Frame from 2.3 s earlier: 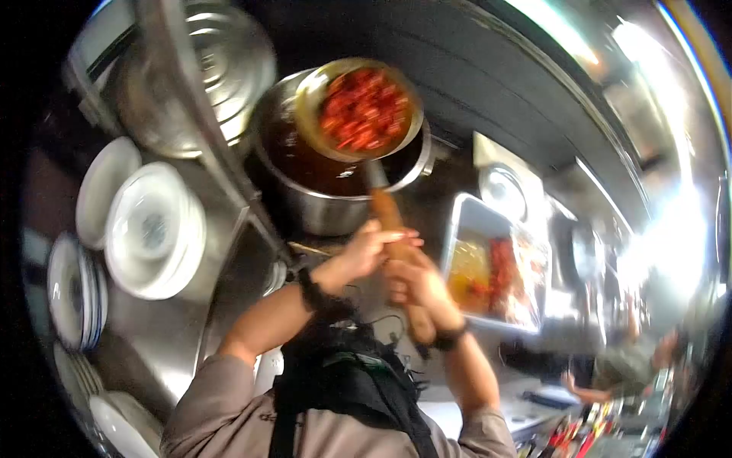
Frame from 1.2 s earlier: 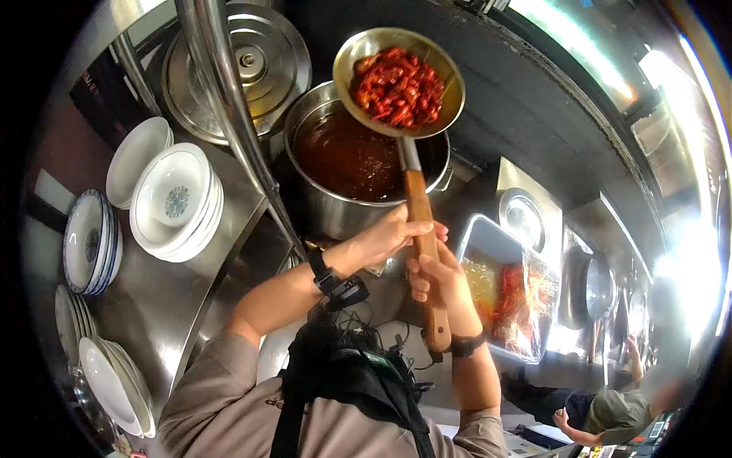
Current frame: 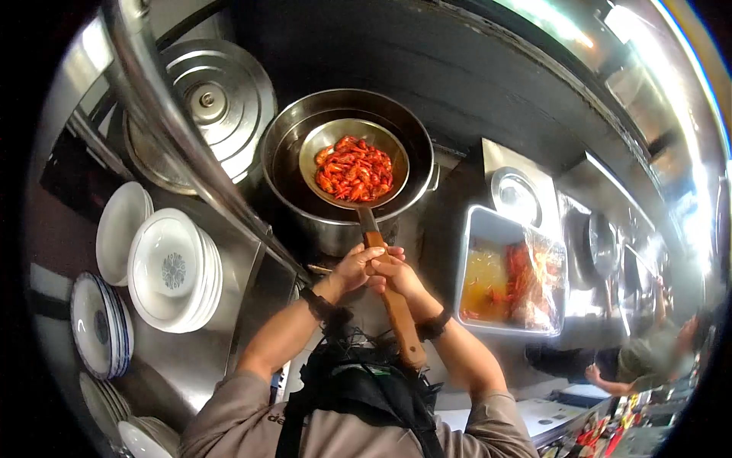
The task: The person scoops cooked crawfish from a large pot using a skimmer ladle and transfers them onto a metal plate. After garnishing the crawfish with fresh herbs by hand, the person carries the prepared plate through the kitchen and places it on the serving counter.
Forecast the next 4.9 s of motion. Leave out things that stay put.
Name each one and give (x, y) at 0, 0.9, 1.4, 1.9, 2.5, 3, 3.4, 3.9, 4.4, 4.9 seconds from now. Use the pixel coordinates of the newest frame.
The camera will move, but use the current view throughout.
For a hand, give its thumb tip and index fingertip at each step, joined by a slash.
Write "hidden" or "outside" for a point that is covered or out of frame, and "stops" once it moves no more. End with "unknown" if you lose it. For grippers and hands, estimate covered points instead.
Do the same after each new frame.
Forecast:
wooden-handled skimmer ladle: (355, 165) (572, 262) (570, 246) (568, 232) (593, 283) (599, 275) (599, 259) (585, 248) (592, 247) (603, 251)
pile of cooked red crawfish: (355, 169) (568, 265) (565, 250) (562, 237) (588, 284) (594, 276) (592, 260) (578, 253) (583, 252) (595, 255)
large round steel pot lid: (201, 112) (201, 112) (193, 110) (187, 109) (338, 100) (369, 142) (359, 147) (375, 129) stops
wide-rimmed metal plate: (516, 197) (516, 197) (516, 197) (516, 197) (516, 197) (516, 197) (516, 197) (522, 191) (512, 182) (538, 151)
left hand: (383, 249)/(393, 250) (217, 133)/(196, 162) unknown
right hand: (378, 262)/(374, 262) (573, 374)/(570, 364) unknown

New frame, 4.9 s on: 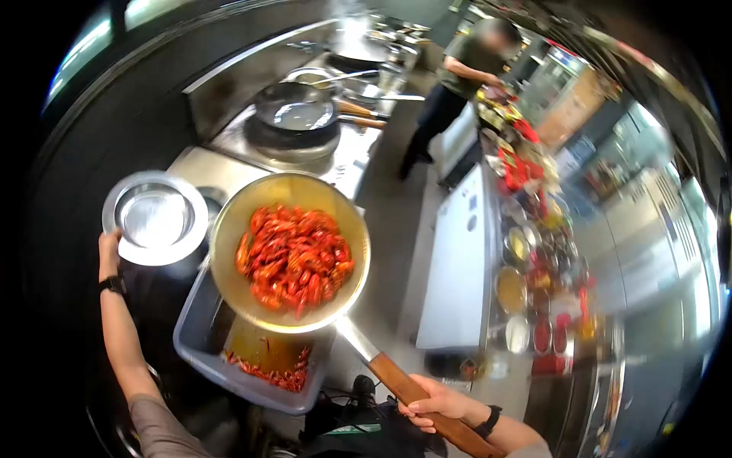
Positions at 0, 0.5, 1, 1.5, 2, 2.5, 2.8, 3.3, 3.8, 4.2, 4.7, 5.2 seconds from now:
wooden-handled skimmer ladle: (291, 254) (305, 334) (292, 368) (243, 357) (263, 345) (299, 370) (365, 407) hidden hidden hidden hidden hidden
pile of cooked red crawfish: (294, 259) (310, 326) (293, 400) (245, 358) (217, 397) (204, 420) (281, 388) (583, 370) (621, 371) (631, 373) (640, 356) (643, 298)
wide-rimmed metal plate: (154, 218) (206, 330) (243, 346) (244, 346) (221, 387) (205, 404) (275, 370) (552, 363) (601, 369) (618, 373) (629, 358) (635, 301)
left hand: (122, 232)/(124, 229) (203, 387)/(199, 376) (243, 407)/(238, 395) (229, 410)/(227, 404) (211, 451)/(204, 441) outside outside/(235, 445) (568, 437)/(567, 419) (617, 379)/(615, 371) (629, 371)/(627, 367) (636, 356)/(635, 353) (641, 299)/(639, 297)
right hand: (411, 409)/(397, 391) (463, 407)/(449, 388) (453, 417)/(443, 399) (443, 432)/(439, 414) (431, 445)/(425, 424) (389, 434)/(377, 422) (424, 404)/(403, 398) (571, 400)/(560, 395) (623, 401)/(621, 395) (631, 405)/(633, 404) (644, 368)/(646, 366) (645, 313)/(641, 310)

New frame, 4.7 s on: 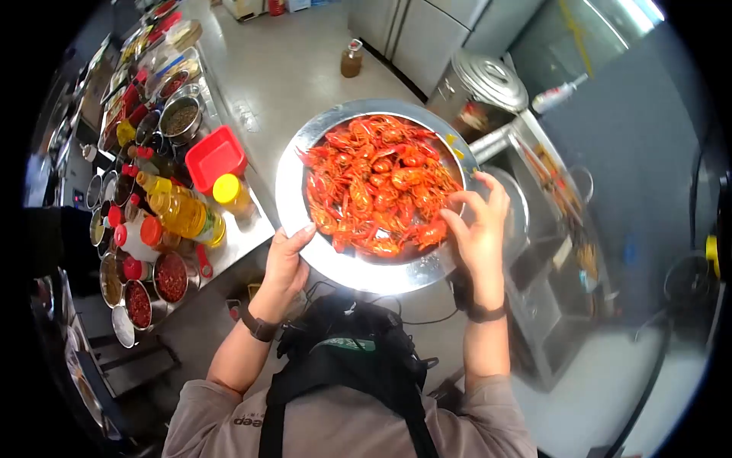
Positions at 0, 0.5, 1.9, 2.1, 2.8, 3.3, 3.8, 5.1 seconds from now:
pile of cooked red crawfish: (381, 184) (351, 19) outside outside outside outside outside outside
wide-rimmed metal plate: (381, 195) (350, 22) outside outside outside outside outside outside
left hand: (311, 224)/(313, 209) (320, 33)/(320, 32) outside outside outside outside outside outside
right hand: (449, 213)/(459, 200) (401, 31)/(391, 36) outside outside outside outside outside outside

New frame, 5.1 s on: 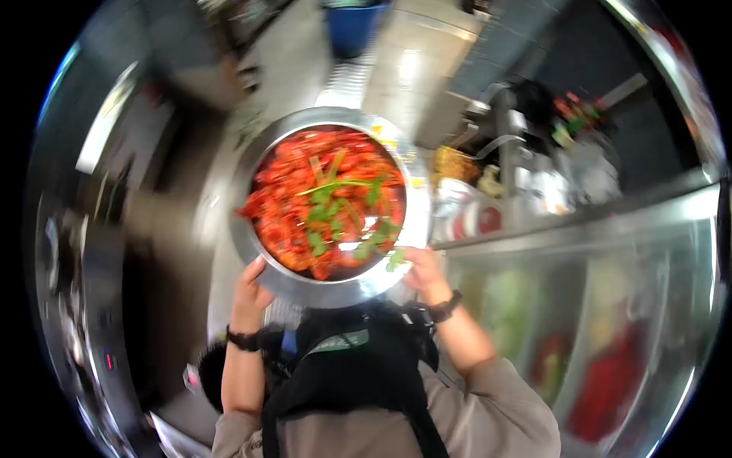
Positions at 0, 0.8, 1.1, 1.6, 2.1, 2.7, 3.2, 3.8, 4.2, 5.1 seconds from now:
pile of cooked red crawfish: (327, 203) outside outside outside outside outside outside outside outside (620, 40)
wide-rimmed metal plate: (329, 206) (381, 2) outside outside outside outside outside outside outside (619, 40)
sprigs of fresh cilantro: (343, 214) outside outside outside outside outside outside outside outside (620, 41)
white paper order ticket: hidden (549, 135) (553, 160) (469, 27) outside outside outside outside (571, 0) (618, 46)
left hand: (256, 254)/(276, 240) (328, 4)/(337, 7) outside outside outside outside outside outside outside (614, 34)/(615, 37)
right hand: (401, 248)/(389, 233) (536, 139)/(539, 138) (543, 165)/(544, 166) (469, 34)/(472, 39) outside outside outside outside outside/(569, 2) (616, 46)/(618, 48)

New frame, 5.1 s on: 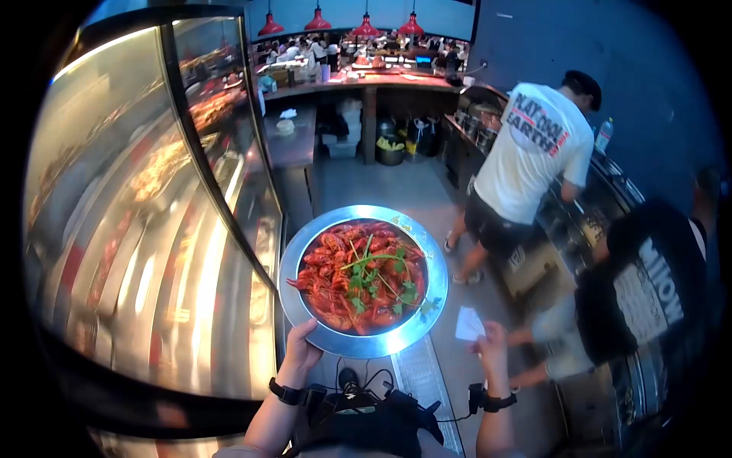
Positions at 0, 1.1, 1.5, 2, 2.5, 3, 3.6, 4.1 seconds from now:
pile of cooked red crawfish: (360, 277) (397, 76) (415, 64) (421, 60) (421, 62) (424, 59) hidden hidden
wide-rimmed metal plate: (364, 281) (397, 77) (415, 64) (421, 61) (421, 63) (424, 60) hidden hidden
sprigs of fresh cilantro: (375, 278) (402, 75) (419, 63) (425, 59) (424, 61) (426, 59) hidden hidden
white paper order ticket: (469, 324) (435, 97) (446, 82) (445, 63) (442, 64) (439, 60) hidden hidden
left hand: (313, 320)/(323, 306) (385, 81)/(386, 82) (406, 66)/(407, 67) (416, 63)/(417, 63) (417, 64)/(417, 64) (421, 62)/(422, 64) (405, 63)/(404, 64) (401, 94)/(394, 95)
right hand: (480, 341)/(485, 327) (444, 99)/(442, 98) (452, 84)/(450, 83) (447, 66)/(449, 64) (443, 64)/(445, 64) (441, 64)/(441, 63) (424, 69)/(421, 70) (385, 81)/(382, 84)

